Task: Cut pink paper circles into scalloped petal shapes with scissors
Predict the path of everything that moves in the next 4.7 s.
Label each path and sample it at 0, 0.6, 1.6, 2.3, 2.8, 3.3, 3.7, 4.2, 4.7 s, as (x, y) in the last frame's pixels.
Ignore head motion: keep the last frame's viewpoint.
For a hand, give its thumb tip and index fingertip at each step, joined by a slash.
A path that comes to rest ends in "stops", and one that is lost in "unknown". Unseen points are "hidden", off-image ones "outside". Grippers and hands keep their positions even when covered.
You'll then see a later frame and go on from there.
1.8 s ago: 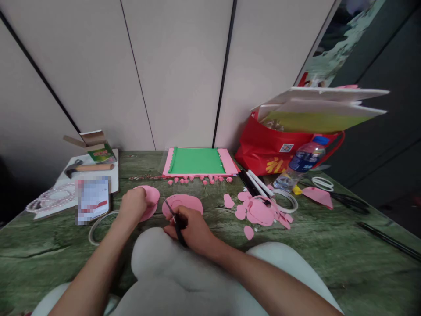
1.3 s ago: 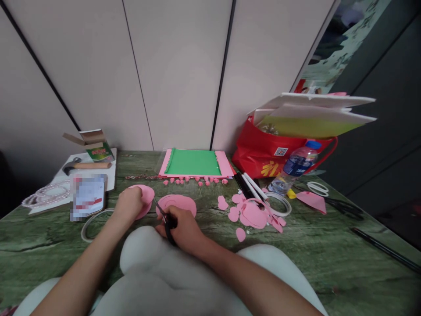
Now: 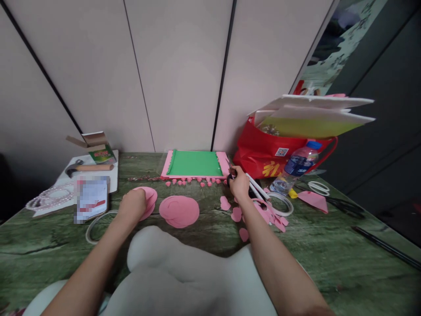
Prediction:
black-handled scissors: (231, 174) (231, 176) (195, 183) (194, 186) (194, 186) (191, 190) (195, 187) (192, 186) (191, 189)
left hand: (144, 200)/(144, 204) (146, 199)/(144, 204) (177, 195)/(177, 190) (180, 198)/(179, 195) (177, 198)/(180, 201) (178, 197)/(180, 199) (178, 195)/(177, 187) (177, 194)/(179, 191) (178, 195)/(180, 193)
right hand: (232, 177)/(230, 168) (230, 180)/(231, 175) (178, 185)/(188, 181) (178, 187)/(189, 182) (178, 187)/(190, 182) (176, 189)/(187, 186) (178, 189)/(188, 184) (176, 191)/(184, 185) (174, 195)/(184, 188)

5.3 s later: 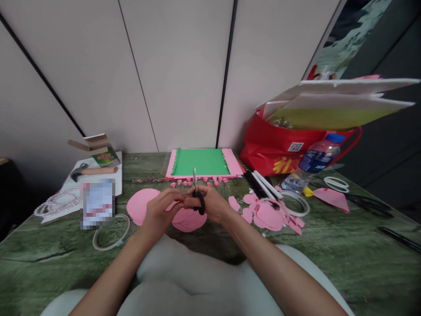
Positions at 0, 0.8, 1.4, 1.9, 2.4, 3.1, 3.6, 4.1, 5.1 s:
black-handled scissors: (197, 193) (240, 173) (242, 175) (243, 175) (243, 176) (202, 185) (203, 194) (209, 203) (198, 214)
pink paper circle: (141, 205) (150, 204) (150, 203) (149, 204) (150, 204) (169, 179) (181, 195) (175, 187) (172, 185)
left hand: (185, 201)/(186, 203) (151, 200)/(152, 195) (155, 208)/(151, 198) (151, 203)/(150, 208) (148, 203)/(147, 205) (168, 185)/(163, 187) (182, 201)/(180, 199) (184, 199)/(184, 196) (182, 193)/(181, 195)
right hand: (182, 203)/(187, 194) (234, 177)/(237, 173) (238, 178)/(240, 175) (239, 179)/(241, 176) (236, 180)/(240, 178) (185, 188)/(190, 182) (185, 197)/(195, 191) (198, 198)/(199, 200) (180, 229)/(188, 212)

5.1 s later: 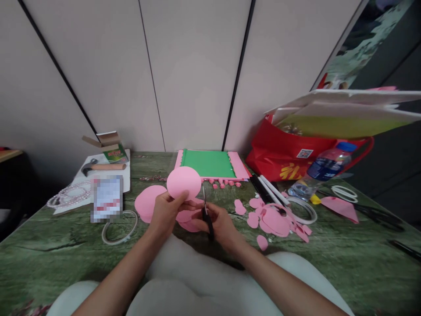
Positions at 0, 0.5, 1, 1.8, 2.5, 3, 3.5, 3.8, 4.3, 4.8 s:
pink paper circle: (184, 183) (182, 183) (181, 183) (186, 188) (187, 190) (187, 190) (188, 190) (189, 192) (190, 189) (190, 188)
left hand: (192, 192)/(190, 193) (189, 191)/(187, 188) (189, 190)/(188, 189) (196, 196)/(194, 200) (199, 199)/(196, 204) (198, 199)/(196, 206) (198, 199)/(196, 206) (199, 200)/(196, 204) (200, 199)/(194, 213) (199, 198)/(193, 210)

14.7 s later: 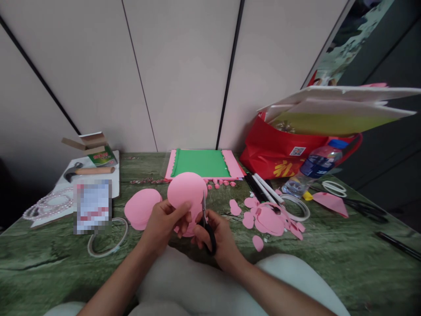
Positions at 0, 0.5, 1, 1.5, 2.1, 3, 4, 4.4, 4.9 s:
left hand: (194, 203)/(190, 218) (196, 208)/(186, 225) (195, 208)/(185, 222) (194, 205)/(185, 218) (195, 208)/(185, 222) (193, 205)/(185, 217) (195, 210)/(184, 225) (195, 209)/(185, 223) (194, 207)/(183, 219)
right hand: (191, 226)/(198, 225) (188, 231)/(199, 216) (189, 231)/(201, 218) (193, 225)/(198, 222) (189, 230)/(200, 216) (192, 225)/(198, 220) (187, 233)/(199, 217) (188, 232)/(199, 220) (190, 229)/(198, 223)

